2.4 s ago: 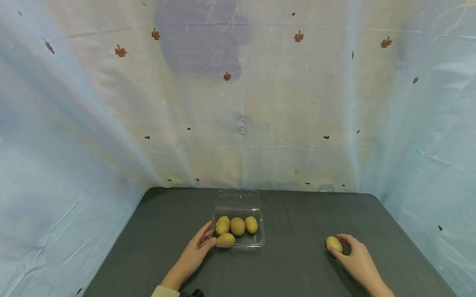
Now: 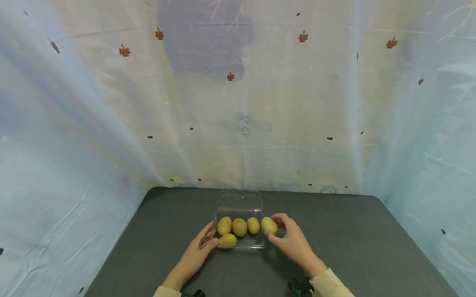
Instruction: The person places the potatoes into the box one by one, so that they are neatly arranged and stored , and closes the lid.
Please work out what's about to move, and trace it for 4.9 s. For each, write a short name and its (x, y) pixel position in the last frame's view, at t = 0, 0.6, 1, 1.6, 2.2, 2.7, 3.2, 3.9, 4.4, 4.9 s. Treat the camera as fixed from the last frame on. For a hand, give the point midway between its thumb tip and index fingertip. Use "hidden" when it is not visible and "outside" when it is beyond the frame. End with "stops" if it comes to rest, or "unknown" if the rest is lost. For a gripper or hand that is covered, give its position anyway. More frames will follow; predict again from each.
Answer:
yellow oval potato: (269, 225) (254, 232) (250, 235) (247, 238) stops
right hand: (264, 227) (248, 234) (244, 235) (241, 238) (242, 238) (245, 233) (265, 212) (259, 214) stops

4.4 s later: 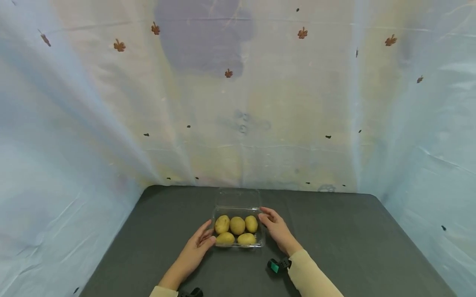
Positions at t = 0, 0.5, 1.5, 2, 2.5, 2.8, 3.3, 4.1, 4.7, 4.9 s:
left hand: (209, 230) (204, 218) (211, 206) (211, 207) (211, 210) (211, 210) (206, 210) (208, 229) (208, 235) (209, 235)
right hand: (258, 213) (257, 212) (258, 211) (258, 212) (262, 208) (260, 211) (259, 212) (258, 232) (258, 241) (258, 241)

